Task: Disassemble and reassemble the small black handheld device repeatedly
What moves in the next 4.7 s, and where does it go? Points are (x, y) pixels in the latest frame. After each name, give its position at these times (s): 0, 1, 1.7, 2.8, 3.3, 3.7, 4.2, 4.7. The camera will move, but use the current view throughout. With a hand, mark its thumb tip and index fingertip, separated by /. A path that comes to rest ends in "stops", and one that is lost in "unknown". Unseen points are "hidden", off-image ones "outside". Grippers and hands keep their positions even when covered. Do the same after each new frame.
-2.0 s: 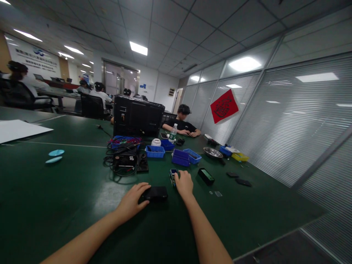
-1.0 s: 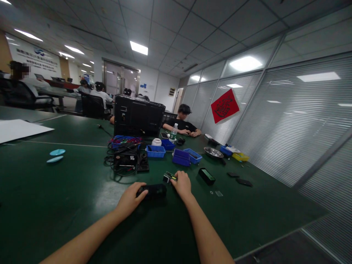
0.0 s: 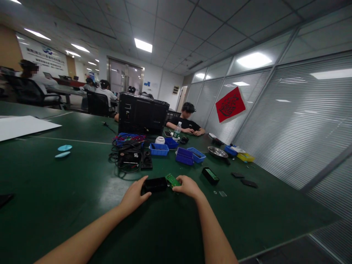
black plastic device casing: (155, 185) (158, 191) (157, 190) (165, 178) (158, 179) (157, 180) stops
green circuit board with small screen: (173, 181) (160, 181) (157, 186) (166, 176) (157, 181) (155, 183) hidden hidden
left hand: (148, 193)/(147, 176) (149, 195)/(151, 181) (148, 195)/(150, 179) (146, 190)/(148, 179) (146, 190)/(148, 179) (146, 190)/(148, 179) (146, 190)/(148, 178) (146, 184)/(146, 176)
right hand: (174, 189)/(176, 182) (165, 187)/(162, 178) (165, 189)/(163, 179) (165, 182)/(170, 173) (161, 185)/(163, 179) (162, 186)/(164, 176) (153, 191)/(156, 179) (158, 183)/(157, 176)

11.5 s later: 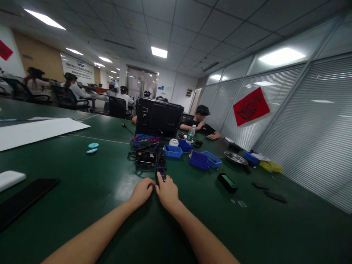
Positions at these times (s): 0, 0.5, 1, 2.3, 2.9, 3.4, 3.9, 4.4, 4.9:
black plastic device casing: (161, 175) (180, 176) (192, 177) (168, 192) stops
left hand: (151, 186)/(156, 186) (153, 188)/(157, 188) (154, 190)/(158, 189) (162, 198)/(166, 183) (162, 199)/(165, 183) (161, 199)/(165, 183) (161, 198)/(163, 181) (161, 198)/(164, 181) (160, 197)/(161, 184)
right hand: (157, 186)/(159, 173) (178, 183)/(182, 172) (190, 180)/(199, 173) (197, 175)/(197, 176) (195, 177)/(195, 177) (197, 178)/(195, 177) (197, 180)/(200, 175) (196, 182)/(200, 175) (192, 180)/(193, 176)

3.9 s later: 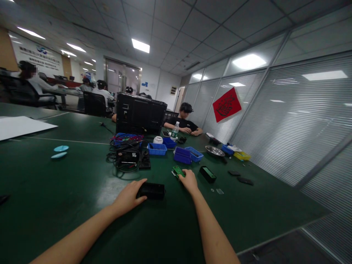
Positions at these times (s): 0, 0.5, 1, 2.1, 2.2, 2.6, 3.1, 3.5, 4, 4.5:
black plastic device casing: (151, 191) (151, 191) (151, 189) (152, 188) (151, 189) (162, 179) (154, 184) (153, 185) (159, 180) (157, 182)
green circuit board with small screen: (178, 172) (178, 173) (172, 171) (152, 186) (151, 186) (162, 176) (151, 187) (150, 188) hidden hidden
left hand: (144, 197)/(147, 180) (144, 197)/(147, 180) (143, 197)/(144, 183) (143, 196)/(144, 181) (142, 193)/(144, 180) (141, 190)/(142, 180) stops
right hand: (180, 175)/(183, 170) (180, 177)/(183, 170) (175, 175)/(177, 172) (156, 191)/(155, 181) (154, 194)/(154, 183) (164, 178)/(167, 177) (158, 188)/(158, 182) (156, 193)/(157, 177) (160, 185)/(159, 174) (162, 179)/(160, 173)

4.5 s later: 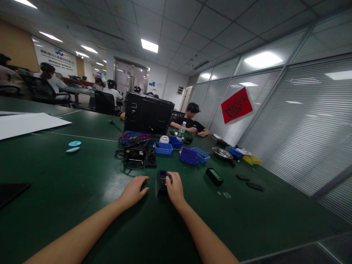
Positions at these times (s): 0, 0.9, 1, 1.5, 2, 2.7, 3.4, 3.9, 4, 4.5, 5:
black plastic device casing: (163, 181) (144, 180) (142, 179) (115, 175) (83, 170) (81, 169) (85, 170) (118, 178) (125, 178) (153, 181) (164, 174)
left hand: (147, 188)/(149, 180) (144, 187)/(141, 171) (142, 187)/(138, 171) (116, 179)/(109, 167) (89, 172)/(72, 163) (85, 172)/(74, 170) (87, 174)/(79, 169) (120, 184)/(113, 173) (128, 186)/(120, 174) (149, 197)/(151, 183) (144, 195)/(147, 186)
right hand: (168, 178)/(166, 173) (162, 183)/(160, 180) (166, 182)/(163, 180) (169, 180)/(167, 179) (168, 181)/(165, 180) (168, 182)/(165, 180) (168, 181)/(165, 180) (167, 180)/(165, 179) (166, 180)/(164, 179) (159, 174)/(159, 171) (165, 180)/(169, 168)

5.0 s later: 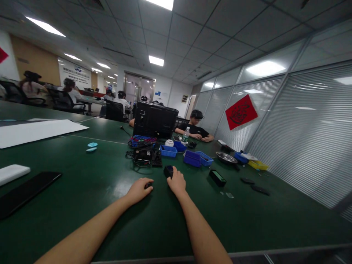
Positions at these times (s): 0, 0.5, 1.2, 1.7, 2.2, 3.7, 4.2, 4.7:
black plastic device casing: (169, 172) (183, 172) (189, 161) (172, 174) (170, 175) (170, 178) (172, 179) (169, 183)
green circuit board with small screen: hidden hidden (183, 172) (183, 172) (183, 172) (189, 173) (180, 173) (176, 175)
left hand: (152, 188)/(154, 182) (152, 189)/(154, 184) (152, 189)/(154, 185) (154, 186)/(155, 177) (168, 185)/(169, 177) (167, 190)/(172, 184) (166, 187)/(168, 177) (164, 188)/(163, 171)
right hand: (170, 177)/(174, 167) (181, 176)/(188, 171) (188, 165)/(192, 163) (175, 173)/(171, 173) (184, 170)/(185, 169) (189, 172)/(193, 173) (183, 178)/(183, 172) (179, 181)/(178, 173)

